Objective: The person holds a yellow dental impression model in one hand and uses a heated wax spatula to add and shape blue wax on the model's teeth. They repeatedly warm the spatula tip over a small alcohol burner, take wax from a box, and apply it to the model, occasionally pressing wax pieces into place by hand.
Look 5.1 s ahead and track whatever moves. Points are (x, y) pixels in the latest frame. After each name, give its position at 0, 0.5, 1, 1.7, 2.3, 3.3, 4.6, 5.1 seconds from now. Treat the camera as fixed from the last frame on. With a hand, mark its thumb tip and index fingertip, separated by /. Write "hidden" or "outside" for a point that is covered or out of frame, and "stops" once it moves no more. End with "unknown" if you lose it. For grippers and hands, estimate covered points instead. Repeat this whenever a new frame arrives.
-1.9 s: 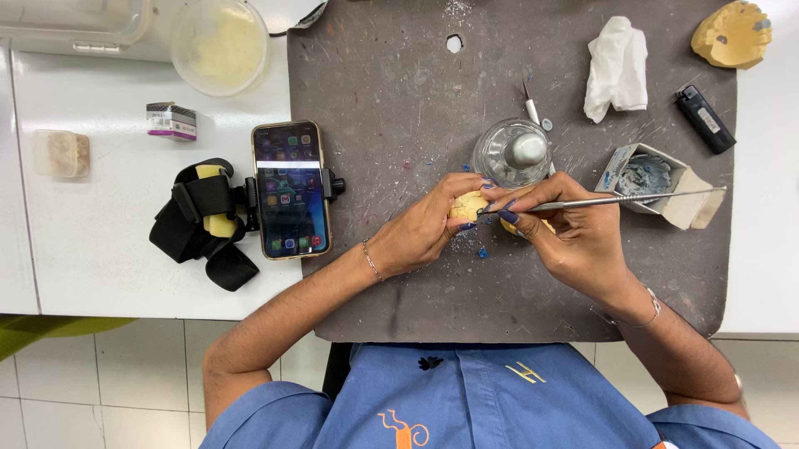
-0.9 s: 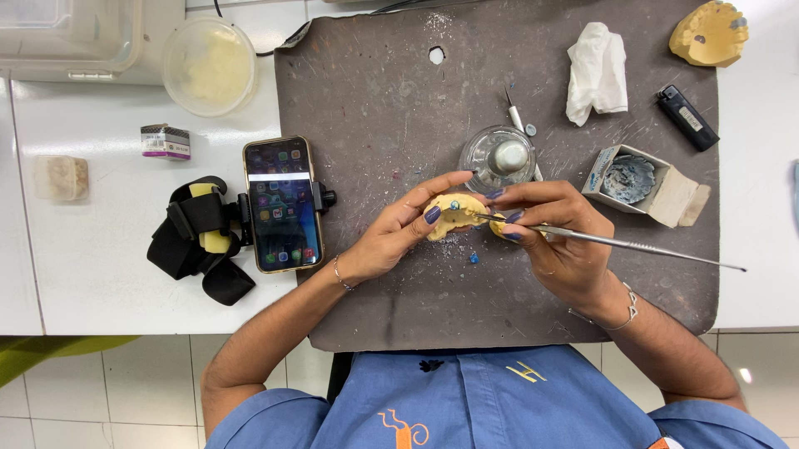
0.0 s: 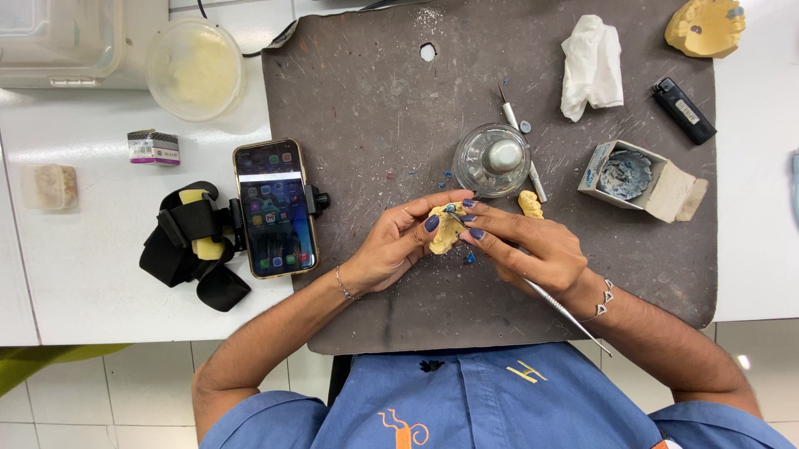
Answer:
yellow dental model with blue wax tooth: (447, 228) (451, 226) (443, 220) (449, 234) (455, 242) (454, 243) (449, 240) (443, 239)
metal wax spatula: (539, 289) (561, 279) (573, 283) (562, 290) (572, 283) (569, 288) (560, 282) (545, 294)
left hand: (433, 223)/(465, 196) (435, 222)/(466, 194) (423, 225)/(453, 191) (436, 238)/(463, 203) (441, 248)/(468, 214) (438, 243)/(469, 208) (433, 239)/(466, 208) (431, 236)/(464, 211)
right hand: (473, 238)/(471, 229) (479, 236)/(500, 232) (483, 250)/(512, 235) (471, 257)/(499, 243) (478, 249)/(485, 244) (476, 259)/(476, 247) (474, 257)/(490, 248) (474, 247)/(481, 248)

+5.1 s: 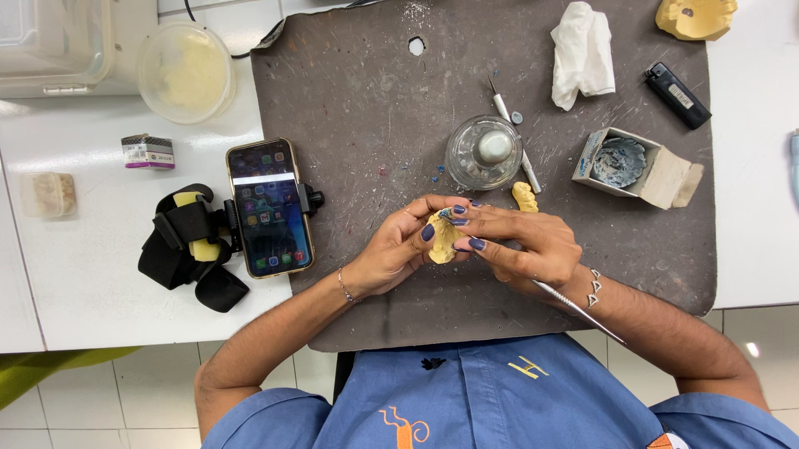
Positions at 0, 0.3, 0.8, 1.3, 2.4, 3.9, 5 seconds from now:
yellow dental model with blue wax tooth: (442, 234) (443, 237) (440, 227) (436, 229) (433, 213) stops
metal wax spatula: (544, 286) (549, 283) (556, 273) (642, 256) (574, 222) (572, 240) (565, 218)
left hand: (430, 232)/(462, 205) (429, 235)/(462, 206) (411, 222)/(454, 195) (410, 229)/(432, 184) (426, 227)/(440, 195) (434, 226)/(437, 197) (437, 223)/(432, 192)
right hand: (472, 241)/(479, 242) (468, 253)/(485, 249) (486, 258)/(504, 237) (519, 250)/(531, 229) (485, 227)/(496, 211) (482, 226)/(496, 217) (476, 234)/(494, 224)

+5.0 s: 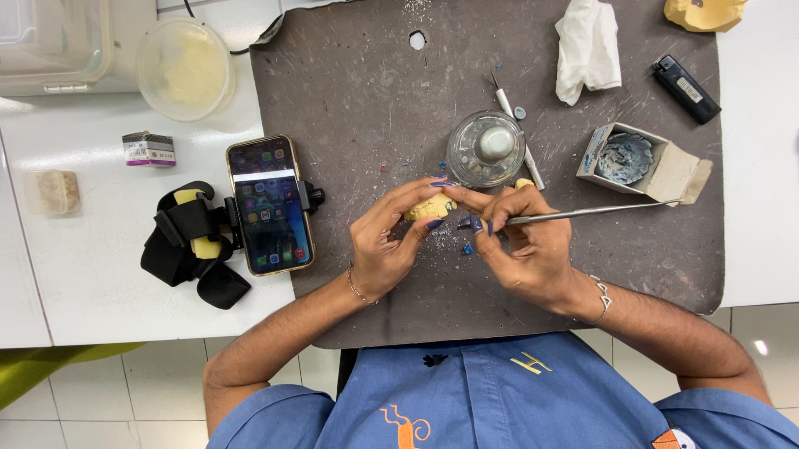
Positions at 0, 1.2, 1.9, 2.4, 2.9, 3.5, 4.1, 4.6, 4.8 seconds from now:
yellow dental model with blue wax tooth: (432, 207) (421, 203) (432, 218) (437, 224) stops
metal wax spatula: (568, 215) (616, 255) (574, 263) (555, 297) (558, 304) (580, 279) (550, 298) stops
left hand: (438, 219)/(434, 188) (423, 236)/(433, 164) (436, 251)/(434, 194) (435, 250)/(443, 198) (444, 249)/(447, 201) (438, 255)/(445, 203) (443, 253)/(446, 199) (446, 249)/(445, 195) (447, 247)/(446, 196)
right hand: (478, 230)/(496, 221) (494, 230)/(498, 220) (481, 256)/(496, 244) (488, 260)/(485, 256) (476, 260)/(477, 256) (487, 254)/(487, 257) (481, 260)/(480, 254) (479, 254)/(485, 254) (476, 247)/(479, 248)

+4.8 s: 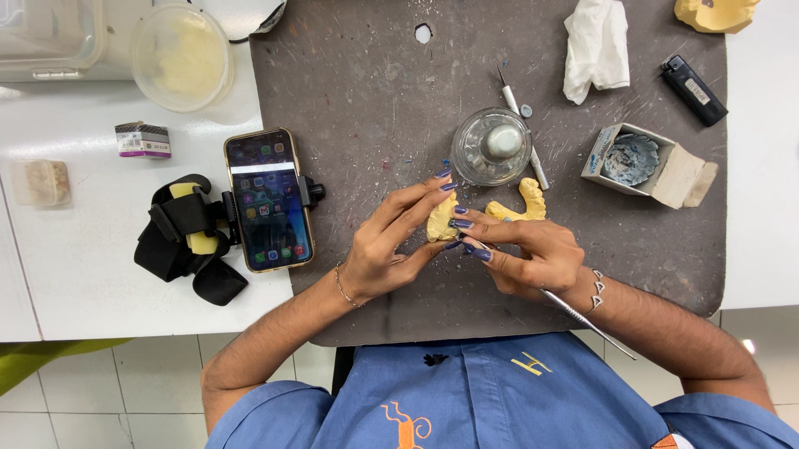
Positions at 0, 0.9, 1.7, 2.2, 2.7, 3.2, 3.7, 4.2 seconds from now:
yellow dental model with blue wax tooth: (441, 220) (442, 218) (438, 221) (446, 253) (446, 248) stops
metal wax spatula: (547, 293) (587, 242) (585, 269) (610, 275) (590, 261) (571, 287) (571, 284) (572, 276)
left hand: (447, 245)/(448, 194) (436, 248)/(450, 189) (437, 250)/(447, 198) (420, 248)/(465, 231) (425, 245)/(462, 220) (438, 256)/(462, 218) (440, 255)/(463, 217) (436, 247)/(462, 210)
right hand: (477, 246)/(480, 247) (487, 239)/(500, 232) (476, 256)/(494, 253) (493, 240)/(512, 230) (480, 249)/(501, 237) (471, 259)/(487, 246) (476, 250)/(493, 239) (473, 247)/(498, 240)

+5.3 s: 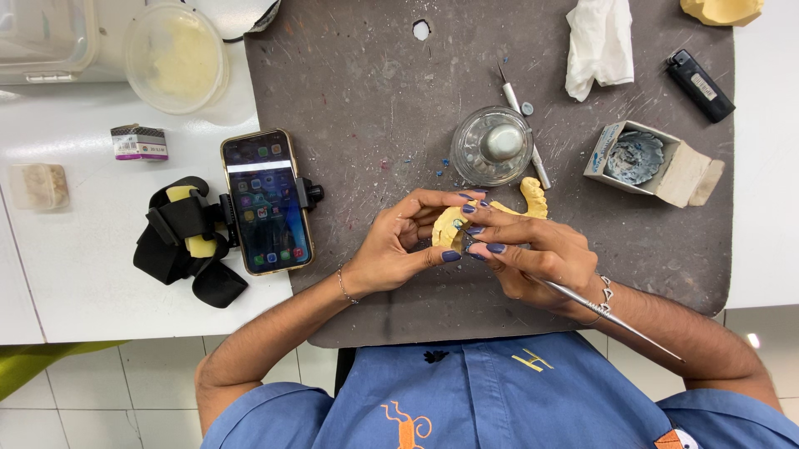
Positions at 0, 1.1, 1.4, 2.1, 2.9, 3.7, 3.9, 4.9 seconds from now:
yellow dental model with blue wax tooth: (451, 224) (452, 224) (447, 207) (437, 191) (456, 220) (437, 207) (450, 223) (453, 215)
metal wax spatula: (569, 292) (595, 270) (620, 275) (510, 242) (598, 23) (478, 241) stops
horseshoe-shaped yellow dental model: (528, 208) (528, 208) (528, 208) (511, 201) outside outside stops
silver burner cap: (504, 142) (504, 142) (504, 142) (504, 142) (504, 142) (504, 142) (498, 141) (530, 202)
left hand: (452, 258)/(461, 204) (454, 257)/(462, 203) (449, 243)/(447, 204) (436, 226)/(447, 209) (444, 250)/(465, 233) (442, 240)/(443, 205) (449, 257)/(461, 227) (451, 251)/(463, 214)
right hand: (475, 255)/(493, 248) (504, 254)/(527, 235) (514, 272)/(535, 256) (510, 250)/(497, 207) (602, 15)/outside (495, 181)/(514, 112) (494, 166)/(501, 116) (547, 215)/(519, 177)

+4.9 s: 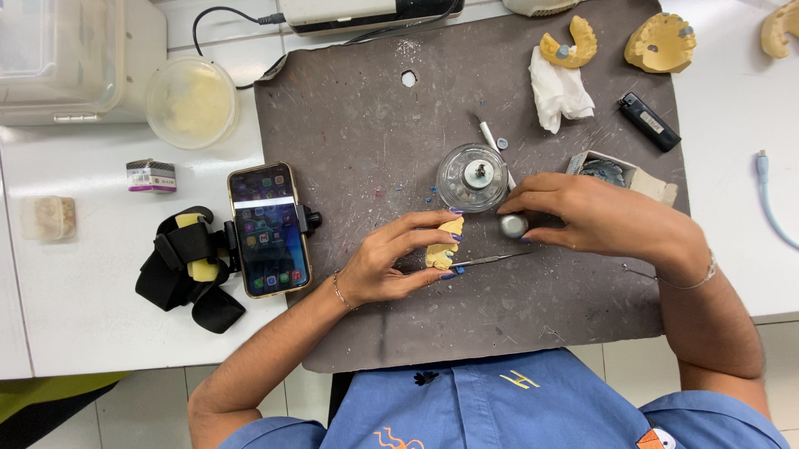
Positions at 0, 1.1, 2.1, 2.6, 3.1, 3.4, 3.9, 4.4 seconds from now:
yellow dental model with blue wax tooth: (443, 242) (434, 245) (437, 242) (439, 242) (440, 241) (439, 241) (424, 239) (407, 225)
black lighter: (648, 121) (655, 102) (528, 171) (533, 167) (529, 168) (589, 143) (738, 73) hidden
cardboard box of blue wax: (604, 175) (632, 144) (640, 141) stops
left hand: (442, 277)/(452, 240) (436, 279)/(443, 243) (439, 276)/(443, 238) (443, 274)/(438, 225) (443, 274)/(432, 224) (443, 274)/(432, 224) (434, 273)/(409, 227) (424, 260)/(390, 218)
right hand: (532, 241)/(503, 206) (655, 101)/(669, 87) (506, 194)/(523, 161) (508, 188)/(536, 145) (504, 184)/(523, 157) (563, 187)/(592, 124) (717, 79)/(740, 48) (696, 78)/(706, 59)

